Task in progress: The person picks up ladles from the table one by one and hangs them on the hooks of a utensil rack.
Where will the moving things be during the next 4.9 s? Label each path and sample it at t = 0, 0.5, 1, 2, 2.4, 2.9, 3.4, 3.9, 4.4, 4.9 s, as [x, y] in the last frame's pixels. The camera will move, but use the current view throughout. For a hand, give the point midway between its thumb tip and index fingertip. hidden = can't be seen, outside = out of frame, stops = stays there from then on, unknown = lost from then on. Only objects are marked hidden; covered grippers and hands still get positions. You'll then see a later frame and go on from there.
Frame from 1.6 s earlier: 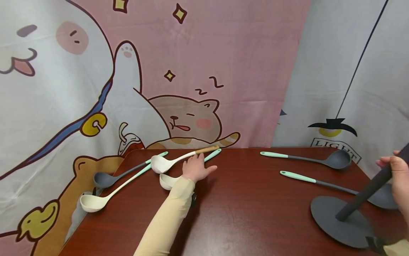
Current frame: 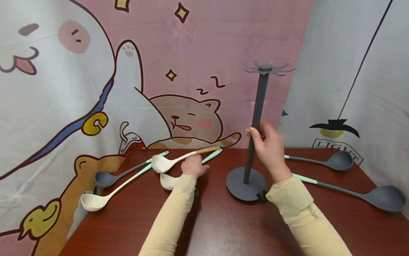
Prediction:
gray utensil rack: [254, 134] [240, 134] [233, 135] stops
white ladle with mint handle: [190, 169] [190, 169] [190, 169] [192, 168] [192, 169] [192, 169] [193, 169] [198, 166] [203, 163] [204, 158]
left hand: [207, 166] [206, 166] [204, 167] [198, 167] [198, 167] [198, 166] [199, 166] [204, 165] [211, 160] [211, 154]
right hand: [253, 127] [237, 130] [230, 132] stops

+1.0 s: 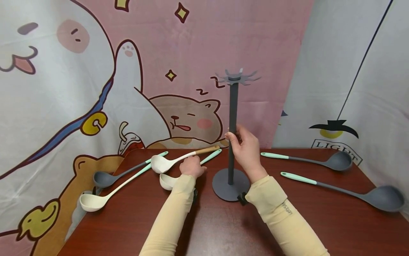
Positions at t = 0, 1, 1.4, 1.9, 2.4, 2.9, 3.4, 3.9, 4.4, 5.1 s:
white ladle with mint handle: [190, 169] [191, 169] [191, 169] [191, 169] [192, 169] [198, 166] [203, 163] [204, 158] [203, 152] [202, 139]
left hand: [204, 167] [198, 168] [198, 167] [198, 166] [198, 166] [204, 165] [211, 160] [211, 154] [210, 149] [207, 134]

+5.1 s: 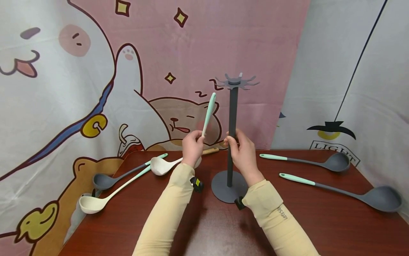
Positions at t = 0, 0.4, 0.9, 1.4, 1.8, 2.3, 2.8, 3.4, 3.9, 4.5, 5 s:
white ladle with mint handle: [201, 140] [202, 132] [201, 124] [203, 120] [204, 120] [207, 122] [208, 123] [211, 125] [214, 126] [217, 126] [219, 126]
left hand: [206, 136] [206, 129] [205, 124] [207, 120] [209, 120] [211, 122] [212, 123] [215, 126] [218, 128] [222, 130] [223, 131]

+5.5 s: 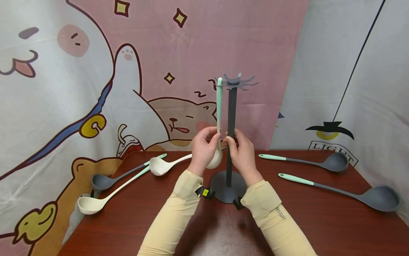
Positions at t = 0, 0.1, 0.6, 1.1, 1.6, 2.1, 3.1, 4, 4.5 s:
left hand: [222, 132] [222, 132] [216, 130] [212, 135] [207, 140] [206, 147] [196, 152] [192, 158] [188, 161]

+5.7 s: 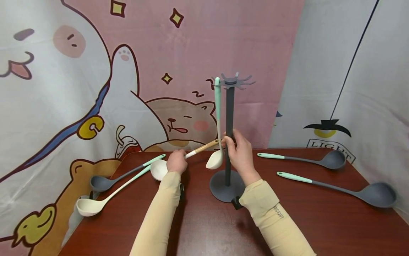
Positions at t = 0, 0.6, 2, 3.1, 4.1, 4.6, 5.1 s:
white ladle with wooden handle: [185, 157] [187, 153] [190, 149] [190, 146] [192, 136] [196, 132] [200, 133]
left hand: [187, 160] [189, 155] [192, 152] [193, 150] [196, 142] [202, 139] [206, 142]

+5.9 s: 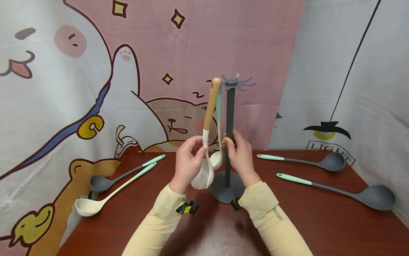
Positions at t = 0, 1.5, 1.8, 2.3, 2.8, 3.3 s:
white ladle with wooden handle: [206, 136] [213, 137] stops
left hand: [210, 144] [218, 147] [218, 150] [206, 155] [196, 159] [186, 164]

